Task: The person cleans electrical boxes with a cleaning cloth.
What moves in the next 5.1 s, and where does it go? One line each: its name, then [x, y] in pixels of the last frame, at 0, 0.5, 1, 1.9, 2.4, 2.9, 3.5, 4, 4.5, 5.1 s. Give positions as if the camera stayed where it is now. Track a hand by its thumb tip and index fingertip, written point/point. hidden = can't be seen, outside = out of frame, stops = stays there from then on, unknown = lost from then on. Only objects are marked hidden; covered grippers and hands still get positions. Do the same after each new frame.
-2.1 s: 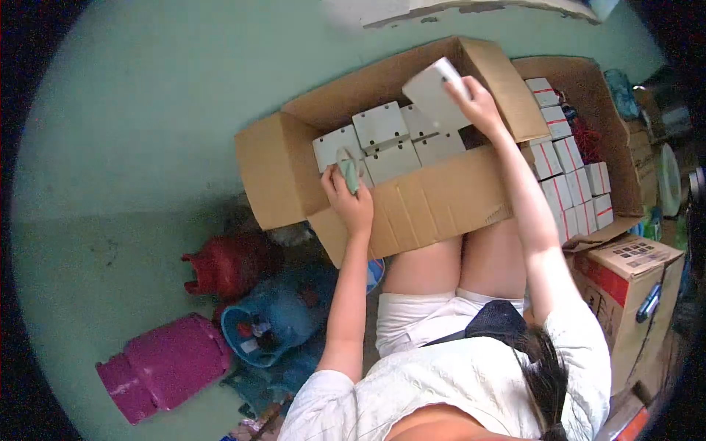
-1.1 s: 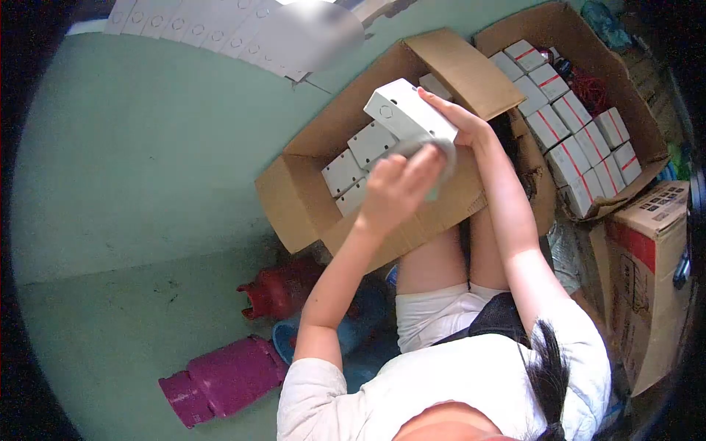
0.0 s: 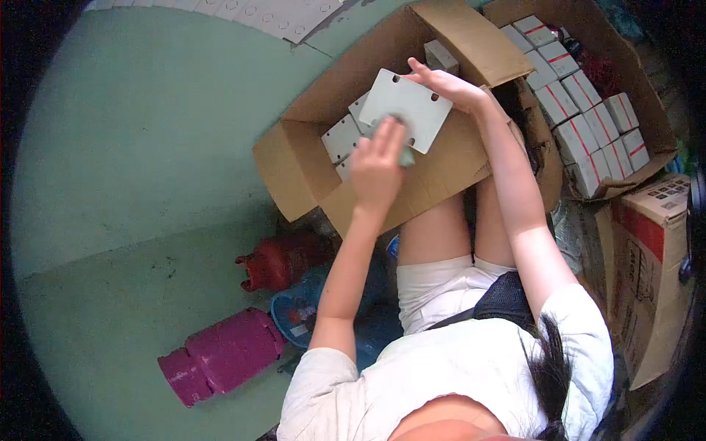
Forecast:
gray-green cleaning cloth: [399, 138] [431, 151] [408, 131] [398, 96] [436, 118] [439, 129] [387, 104] [419, 141] [427, 149] [381, 136]
left hand: [391, 155]/[398, 128] [413, 169]/[434, 147] [394, 149]/[408, 119] [394, 119]/[400, 90] [416, 135]/[427, 106] [420, 146]/[443, 124] [389, 130]/[389, 96] [406, 154]/[422, 125] [404, 169]/[428, 148] [376, 155]/[374, 123]
right hand: [404, 73]/[401, 83] [407, 74]/[401, 93] [408, 77]/[402, 94] [408, 80]/[403, 97] [410, 81]/[401, 91] [410, 77]/[402, 92] [408, 81]/[402, 93] [410, 77]/[404, 91] stops

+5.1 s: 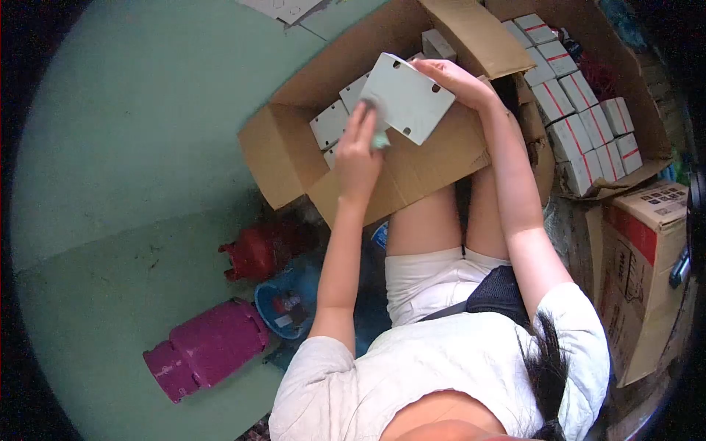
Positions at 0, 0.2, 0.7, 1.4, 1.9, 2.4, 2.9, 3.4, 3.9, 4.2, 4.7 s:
white plastic electrical box: [407, 99] [408, 95] [413, 82] [428, 90] [435, 93] [427, 89] [397, 86] [395, 84] [395, 83] [398, 77] [417, 84]
gray-green cleaning cloth: [376, 122] [415, 149] [426, 129] [445, 134] [463, 149] [424, 122] [354, 94] [378, 101] [380, 92] [397, 102] [384, 70]
left hand: [369, 142]/[369, 109] [395, 172]/[415, 146] [401, 148]/[426, 123] [426, 149]/[451, 130] [433, 162]/[458, 141] [431, 150]/[443, 118] [358, 115]/[336, 70] [378, 124]/[383, 78] [380, 117]/[384, 75] [390, 125]/[399, 81] [373, 100]/[376, 52]
right hand: [412, 66]/[406, 77] [415, 72]/[405, 73] [432, 60]/[417, 73] [423, 49]/[412, 77] [425, 48]/[415, 78] [425, 47]/[414, 76] [405, 81]/[407, 72] [399, 98]/[424, 83] [398, 98]/[419, 82] [398, 94]/[424, 77] [424, 63]/[408, 76]

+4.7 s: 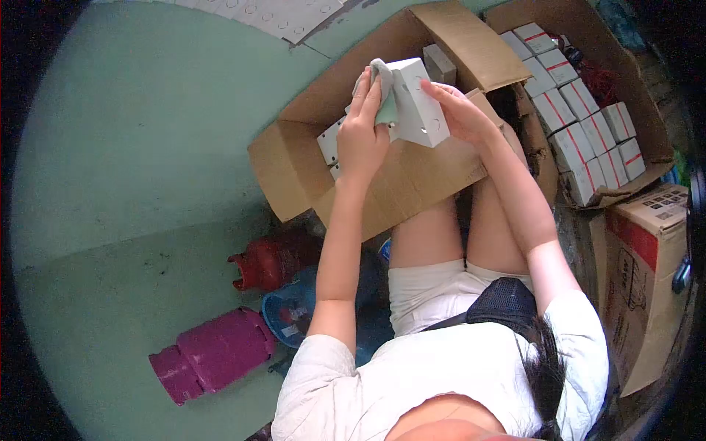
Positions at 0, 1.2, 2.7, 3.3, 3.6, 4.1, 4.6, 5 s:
white plastic electrical box: [415, 103] [415, 133] [414, 124] [396, 121] [383, 107] [373, 124] [377, 121] [376, 119]
gray-green cleaning cloth: [383, 90] [375, 116] [423, 166] [398, 149] [334, 116] [328, 130] [342, 136] [373, 145]
left hand: [373, 119]/[374, 73] [373, 141]/[384, 107] [411, 184]/[431, 179] [384, 158]/[404, 141] [342, 142]/[356, 112] [344, 149]/[351, 134] [349, 157]/[357, 140] [368, 151]/[374, 138]
right hand: [420, 82]/[407, 94] [398, 104]/[389, 118] [389, 96]/[381, 102] [384, 91]/[382, 99] [394, 81]/[394, 95] [386, 105]/[392, 87] stops

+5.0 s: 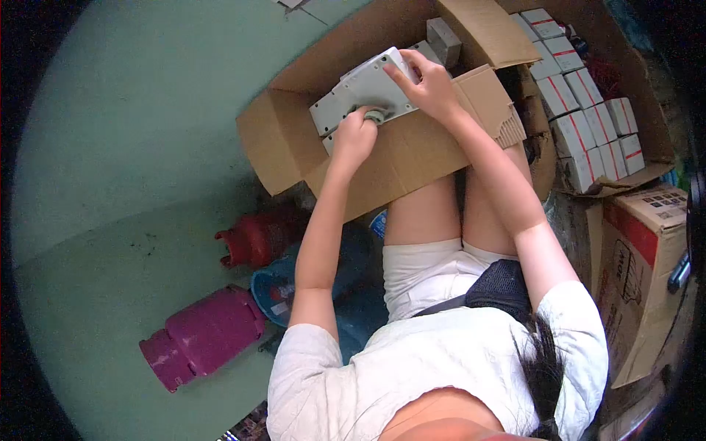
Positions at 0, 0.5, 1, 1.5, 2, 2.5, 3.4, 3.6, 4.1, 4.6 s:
white plastic electrical box: [377, 86] [376, 86] [371, 84] [381, 84] [405, 33] [416, 46] [412, 49] [407, 54] [392, 62] [394, 65]
gray-green cleaning cloth: [372, 115] [346, 95] [389, 109] [393, 86] [402, 74] [418, 88] [414, 86] [411, 90] [394, 70] [393, 69]
left hand: [367, 121]/[373, 107] [357, 114]/[358, 98] [377, 118]/[386, 98] [399, 98]/[403, 95] [399, 91]/[404, 71] [417, 114]/[428, 84] [397, 110]/[402, 80] [410, 115]/[413, 84] [423, 82]/[421, 74] [417, 79]/[415, 69]
right hand: [386, 69]/[397, 55] [388, 69]/[398, 58] [389, 71]/[398, 56] [396, 66]/[396, 59] [474, 26]/[416, 33] [460, 33]/[403, 38] [460, 33]/[403, 36] [451, 33]/[399, 39] [427, 45]/[400, 58] [426, 46]/[398, 64]

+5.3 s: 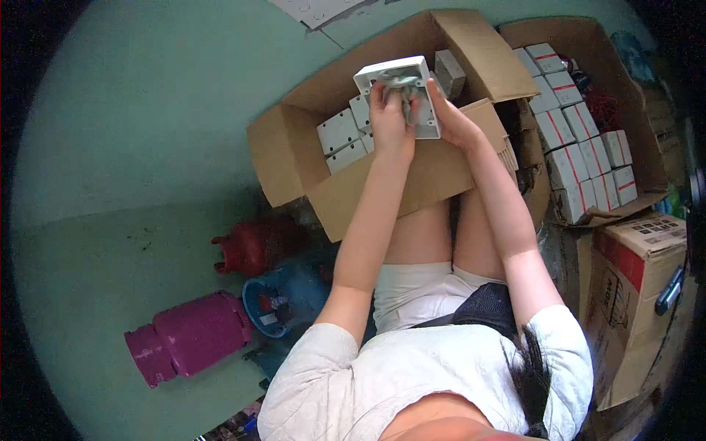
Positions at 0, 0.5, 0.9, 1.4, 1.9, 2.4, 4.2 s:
white plastic electrical box: [399, 97] [401, 91] [411, 90] [435, 39] outside stops
gray-green cleaning cloth: [402, 93] [400, 81] [392, 64] [370, 120] [340, 144] [340, 143] [413, 88]
white plastic electrical box: hidden hidden hidden [429, 121] [429, 121] [429, 121] [440, 84]
left hand: [400, 86]/[395, 75] [394, 81]/[391, 70] [393, 87]/[387, 61] [359, 128]/[361, 117] [336, 158]/[338, 148] [336, 156]/[336, 146] [402, 109]/[400, 88]
right hand: [424, 80]/[402, 93] [432, 74]/[402, 88] [439, 71]/[402, 79] [449, 23]/[436, 35] outside outside [438, 68]/[418, 68]

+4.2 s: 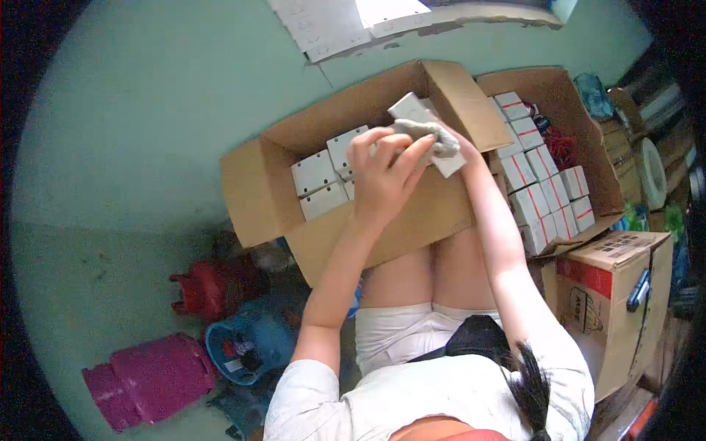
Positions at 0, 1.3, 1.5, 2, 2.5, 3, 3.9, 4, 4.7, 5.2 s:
gray-green cleaning cloth: [428, 136] [417, 142] [421, 138] [452, 168] [419, 167] [401, 167] [404, 178] [387, 160] [403, 157] [392, 145]
white plastic electrical box: [427, 132] [414, 136] [413, 133] [418, 139] [413, 138] [410, 147] [403, 159] stops
left hand: [413, 154]/[418, 135] [417, 152]/[427, 130] [416, 152]/[426, 131] [435, 174]/[446, 154] [414, 176]/[420, 159] [401, 185]/[408, 166] [401, 183]/[405, 165] [385, 166]/[385, 148] [403, 170]/[405, 153] [389, 151]/[388, 133]
right hand: [428, 117]/[408, 116] [418, 111]/[396, 124] [419, 109]/[396, 122] [423, 111]/[400, 122] [427, 119]/[408, 121] [424, 119]/[408, 115] [409, 126]/[395, 125] stops

